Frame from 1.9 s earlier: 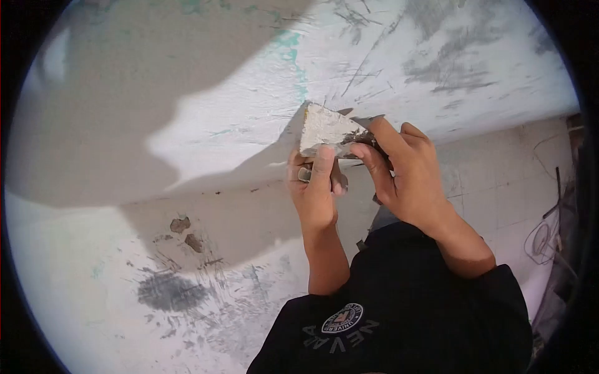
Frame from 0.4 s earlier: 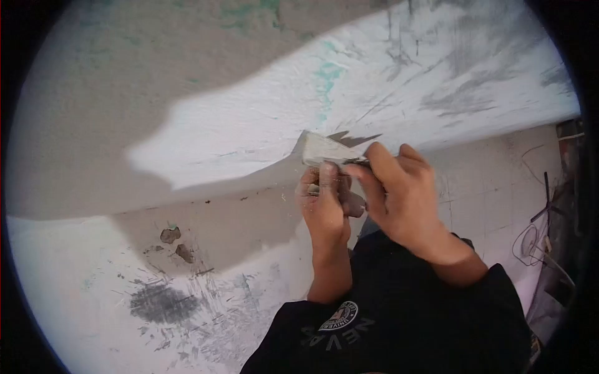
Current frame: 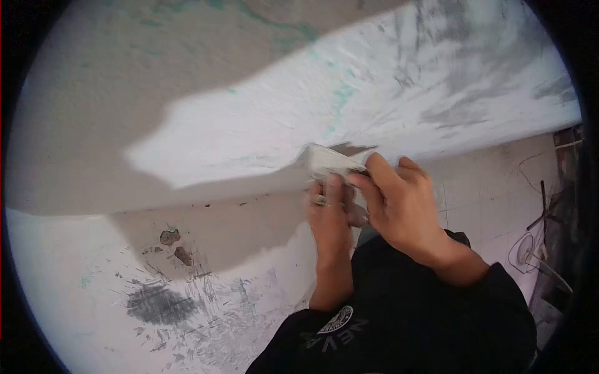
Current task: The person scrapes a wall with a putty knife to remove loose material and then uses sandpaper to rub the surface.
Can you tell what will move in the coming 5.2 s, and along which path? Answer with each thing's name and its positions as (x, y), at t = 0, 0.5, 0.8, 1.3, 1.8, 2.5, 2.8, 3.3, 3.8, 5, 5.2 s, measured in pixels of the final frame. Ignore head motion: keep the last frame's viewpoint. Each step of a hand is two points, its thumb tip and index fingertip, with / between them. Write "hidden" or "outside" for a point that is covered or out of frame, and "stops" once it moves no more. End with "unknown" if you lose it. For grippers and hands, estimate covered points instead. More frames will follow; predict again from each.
paint-crusted metal putty knife: (333, 164) (335, 155) (317, 157) (314, 157) (297, 159) (381, 201) (366, 234) (417, 183) (439, 203) (373, 151) (354, 153)
left hand: (321, 173)/(330, 169) (331, 170)/(340, 168) (314, 167)/(325, 162) (317, 170)/(327, 168) (300, 170)/(315, 172) (315, 236)/(315, 239) (321, 271)/(317, 276) (386, 258)/(384, 255) (384, 210)/(380, 202) (363, 158)/(367, 151) (340, 158)/(349, 154)
right hand: (355, 177)/(368, 178) (358, 176)/(373, 174) (339, 173)/(352, 168) (337, 174)/(349, 171) (319, 175)/(333, 173) (394, 207)/(404, 209) (375, 244)/(374, 207) (406, 204)/(396, 199) (421, 225)/(414, 215) (392, 172)/(388, 150) (375, 168)/(374, 154)

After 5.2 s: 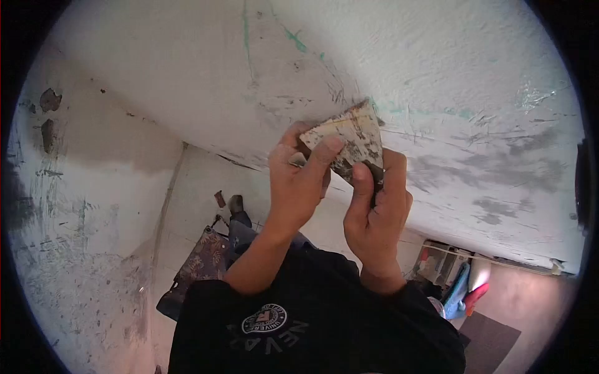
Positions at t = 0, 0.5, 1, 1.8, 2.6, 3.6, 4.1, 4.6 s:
paint-crusted metal putty knife: (350, 140) (355, 138) (354, 142) (345, 137) (344, 125) (344, 114) (343, 128) (340, 131)
left hand: (338, 134)/(335, 137) (344, 137)/(341, 142) (344, 136)/(338, 133) (330, 142)/(335, 151) (328, 133)/(331, 138) (326, 129)/(333, 128) (324, 133)/(331, 139) (329, 138)/(334, 153)
right hand: (363, 165)/(369, 154) (360, 167)/(375, 153) (358, 165)/(368, 155) (344, 158)/(352, 153) (346, 152)/(355, 139) (348, 142)/(356, 127) (341, 151)/(351, 137) (346, 156)/(358, 142)

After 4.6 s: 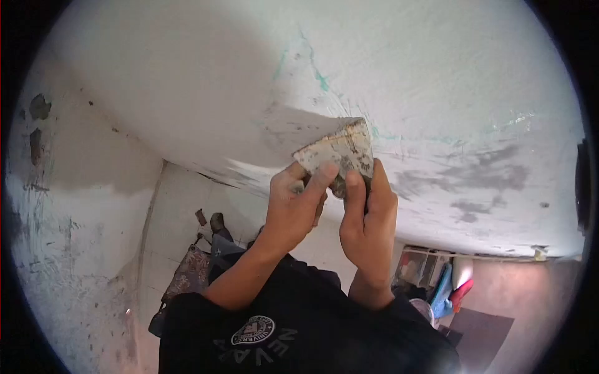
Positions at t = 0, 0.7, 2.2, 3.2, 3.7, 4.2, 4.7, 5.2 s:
paint-crusted metal putty knife: (341, 153) (348, 159) (341, 149) (329, 134) (330, 131) (330, 140) (323, 136) (325, 138)
left hand: (332, 159)/(334, 172) (336, 160)/(339, 177) (329, 157)/(336, 171) (318, 144)/(327, 156) (317, 139)/(330, 150) (319, 151)/(326, 169) (311, 142)/(319, 160) (313, 148)/(321, 164)
right hand: (347, 175)/(355, 162) (355, 180)/(361, 170) (354, 174)/(357, 163) (338, 165)/(354, 144) (342, 167)/(354, 150) (341, 167)/(348, 152) (339, 164)/(353, 144) (339, 169)/(356, 151)

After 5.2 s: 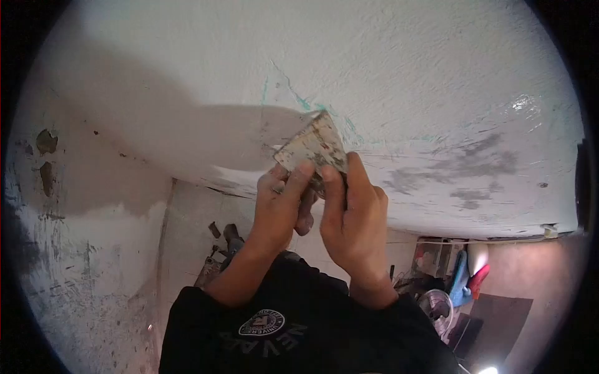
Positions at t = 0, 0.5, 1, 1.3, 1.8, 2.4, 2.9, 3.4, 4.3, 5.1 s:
paint-crusted metal putty knife: (315, 149) (318, 153) (317, 153) (316, 150) (295, 158) (290, 226) (325, 239) (308, 190) (297, 147) (295, 139)
left hand: (306, 159)/(316, 172) (306, 163)/(317, 180) (308, 163)/(318, 173) (308, 161)/(316, 171) (276, 170)/(284, 166) (301, 237)/(298, 234) (205, 284)/(198, 287) (254, 202)/(276, 185) (291, 153)/(287, 160) (286, 158)/(293, 155)
right hand: (330, 176)/(344, 158) (330, 177)/(339, 168) (332, 175)/(339, 166) (326, 168)/(332, 157) (312, 186)/(320, 177) (293, 258)/(298, 191) (341, 253)/(325, 236) (319, 215)/(303, 200) (306, 176)/(295, 173) (304, 168)/(302, 172)

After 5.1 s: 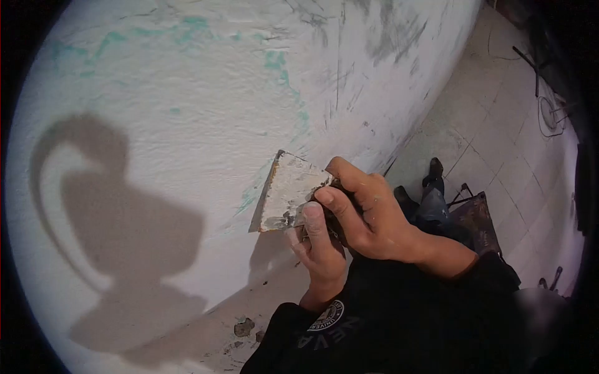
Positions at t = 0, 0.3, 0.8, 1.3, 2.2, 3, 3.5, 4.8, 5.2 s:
paint-crusted metal putty knife: (292, 191) (291, 191) (295, 181) (289, 180) (299, 175) (311, 178) (309, 182) (296, 180) (291, 173)
left hand: (307, 208)/(316, 185) (299, 207)/(313, 187) (308, 197)/(322, 178) (310, 197)/(305, 174) (313, 190)/(319, 168) (320, 192)/(321, 171) (315, 195)/(314, 167) (315, 193)/(300, 168) (322, 188)/(304, 164)
right hand: (323, 195)/(330, 194) (322, 194)/(329, 193) (324, 184)/(327, 186) (317, 179)/(321, 182) (325, 166)/(325, 177) (334, 170)/(330, 179) (335, 172)/(333, 187) (325, 174)/(317, 177) (320, 161)/(309, 174)

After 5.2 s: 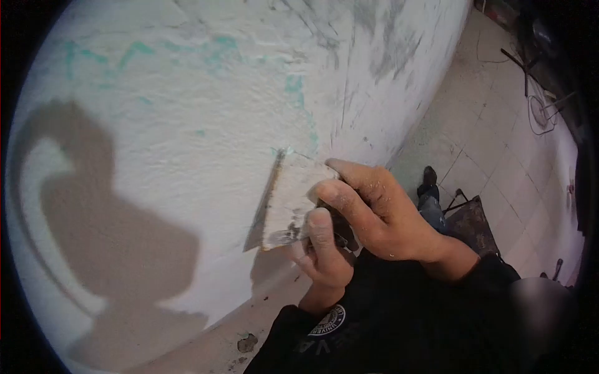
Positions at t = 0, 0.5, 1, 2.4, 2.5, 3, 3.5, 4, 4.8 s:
paint-crusted metal putty knife: (296, 198) (298, 196) (316, 206) (292, 225) (290, 223) (288, 219) (290, 226) (297, 237) (297, 215)
left hand: (325, 211)/(306, 187) (304, 211)/(309, 183) (325, 221)/(314, 191) (313, 252)/(302, 241) (308, 255)/(291, 245) (304, 258)/(286, 252) (305, 256)/(292, 253) (312, 255)/(297, 250) (313, 240)/(296, 238)
right hand: (326, 188)/(314, 199) (328, 182)/(318, 194) (351, 211)/(339, 207) (325, 246)/(308, 250) (325, 243)/(304, 245) (328, 235)/(300, 239) (328, 241)/(302, 245) (339, 247)/(307, 244) (339, 226)/(307, 232)

